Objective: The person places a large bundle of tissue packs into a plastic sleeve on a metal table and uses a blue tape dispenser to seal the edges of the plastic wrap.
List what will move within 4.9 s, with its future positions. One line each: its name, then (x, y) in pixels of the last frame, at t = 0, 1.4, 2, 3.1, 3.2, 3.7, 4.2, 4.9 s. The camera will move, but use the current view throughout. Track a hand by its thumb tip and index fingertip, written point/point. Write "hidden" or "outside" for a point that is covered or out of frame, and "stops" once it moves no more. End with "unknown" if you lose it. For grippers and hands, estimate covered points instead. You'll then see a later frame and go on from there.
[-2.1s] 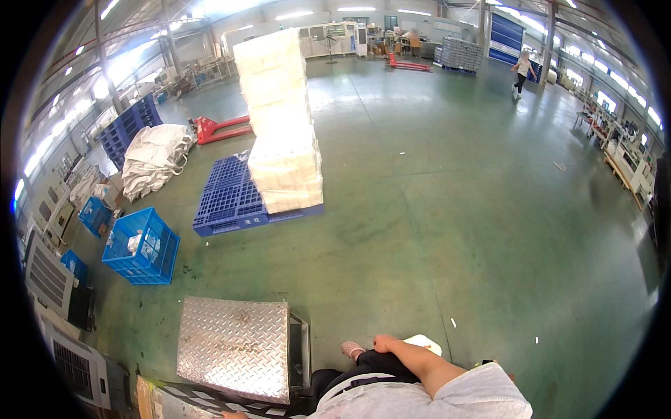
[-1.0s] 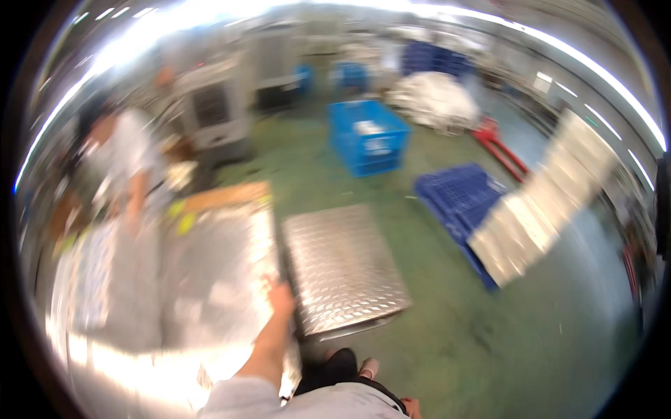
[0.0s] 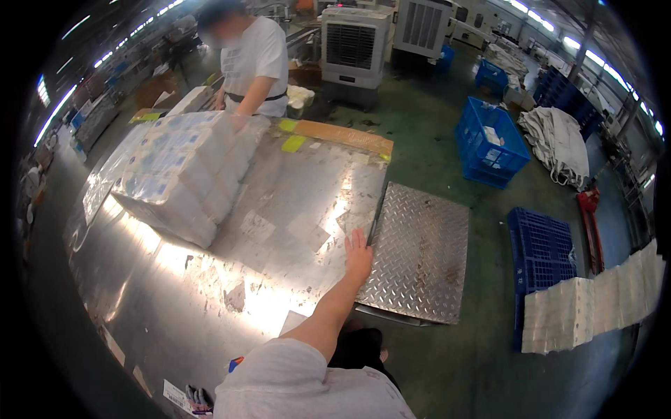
left hand: (367, 256)/(364, 251) (360, 261)/(359, 248) (356, 260)/(354, 249) (355, 264)/(354, 257) (354, 265)/(352, 258) (355, 267)/(354, 258) (369, 266)/(365, 260) (354, 319)/(351, 311)
right hand: (389, 389)/(389, 387) (380, 400)/(380, 398) (375, 396)/(375, 397) (403, 341)/(401, 339) (398, 339)/(397, 338) (418, 341)/(420, 340) (425, 304)/(425, 299) (387, 317)/(385, 311)

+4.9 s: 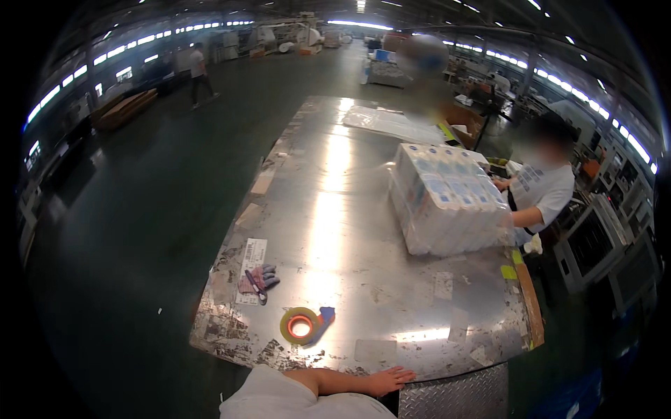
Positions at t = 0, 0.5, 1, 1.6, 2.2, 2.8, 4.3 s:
left hand: (394, 390)/(399, 385) (386, 396)/(396, 389) (385, 390)/(389, 386) (382, 388)/(387, 385) (382, 387)/(386, 383) (380, 388)/(386, 385) (378, 380)/(383, 376)
right hand: (387, 415)/(391, 412) (373, 417)/(374, 416) outside outside outside outside outside

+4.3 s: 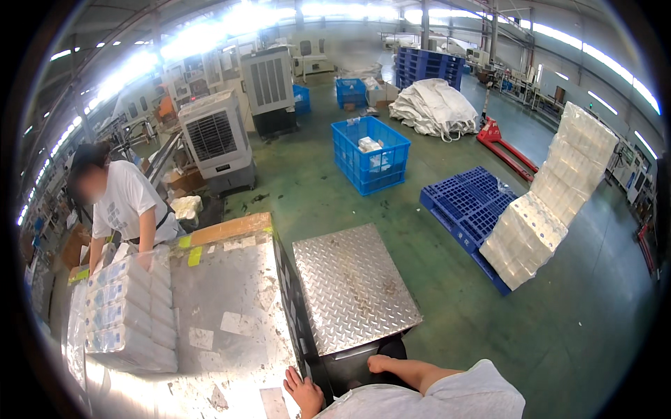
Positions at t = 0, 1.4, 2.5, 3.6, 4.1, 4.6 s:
blue and orange tape dispenser: outside outside outside outside outside (264, 398)
left hand: (314, 385)/(308, 382) (315, 384)/(309, 380) (320, 382)/(316, 378) (319, 378)/(313, 373) outside (293, 393)/(285, 399)
right hand: (371, 369)/(370, 368) (375, 370)/(373, 370) (383, 363)/(382, 362) (386, 356)/(384, 355) stops

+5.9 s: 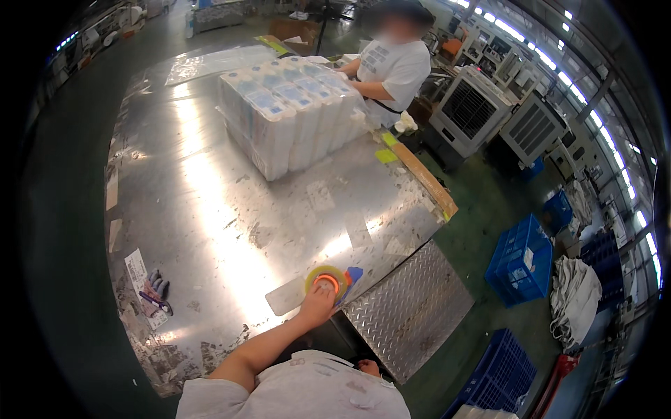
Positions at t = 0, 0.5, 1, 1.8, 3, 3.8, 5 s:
blue and orange tape dispenser: (331, 282) (330, 283) (330, 282) (330, 282) (195, 272) stops
bundle of tissue packs in a clear plastic sleeve: (289, 112) (289, 112) (289, 112) (289, 112) (289, 112) (289, 112) (381, 159)
left hand: (336, 306)/(331, 296) (334, 307)/(332, 293) (333, 307)/(332, 292) (334, 308)/(332, 293) (208, 289)/(193, 275) (294, 276)/(286, 262) (331, 242)/(324, 236)
right hand: (358, 366)/(357, 363) (358, 366)/(357, 364) (357, 366)/(357, 365) (357, 367)/(356, 365) (355, 364)/(353, 362) (382, 321)/(379, 320) (451, 184)/(442, 183)

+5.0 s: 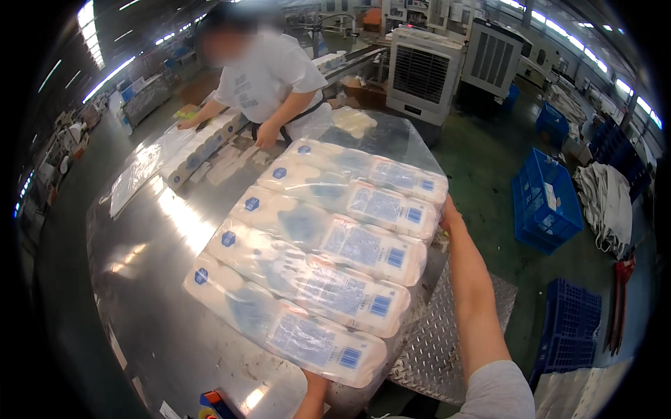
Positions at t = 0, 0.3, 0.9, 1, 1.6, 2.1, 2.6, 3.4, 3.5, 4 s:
bundle of tissue packs in a clear plastic sleeve: (320, 257) (319, 266) (281, 280) (271, 286) (250, 299) (265, 319) (258, 333) outside outside outside
left hand: (319, 350)/(312, 339) (259, 335)/(261, 326) (229, 389)/(234, 381) (261, 398)/(260, 390) outside/(275, 411) outside/(278, 418) outside outside outside unknown
right hand: (438, 188)/(426, 190) (439, 223)/(430, 218) (372, 347)/(362, 335) (351, 370)/(339, 359) (383, 291)/(411, 262) (390, 313)/(388, 307) (415, 391)/(411, 395) (520, 405)/(519, 412) (538, 404)/(536, 409) unknown

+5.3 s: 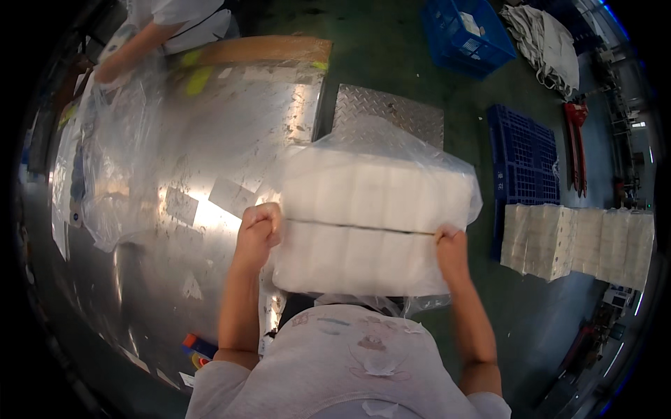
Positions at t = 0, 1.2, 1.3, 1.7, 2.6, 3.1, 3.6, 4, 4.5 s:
bundle of tissue packs in a clear plastic sleeve: (369, 222) (381, 220) (381, 216) (383, 197) (384, 198) (383, 202) (380, 201) (385, 205) (383, 198)
left hand: (276, 229)/(273, 231) (313, 228)/(284, 221) (311, 212)/(283, 211) (315, 177)/(296, 179) (377, 250)/(376, 211) (379, 248)/(379, 210) (276, 200)/(264, 175) (327, 194)/(320, 165) (300, 168)/(292, 146)
right hand: (444, 239)/(439, 241) (527, 223)/(518, 219) (524, 222)/(517, 216) (505, 213)/(504, 204) (427, 179)/(424, 166) (423, 215)/(412, 195) (412, 225)/(403, 201) (411, 222)/(406, 203) (466, 207)/(454, 201)

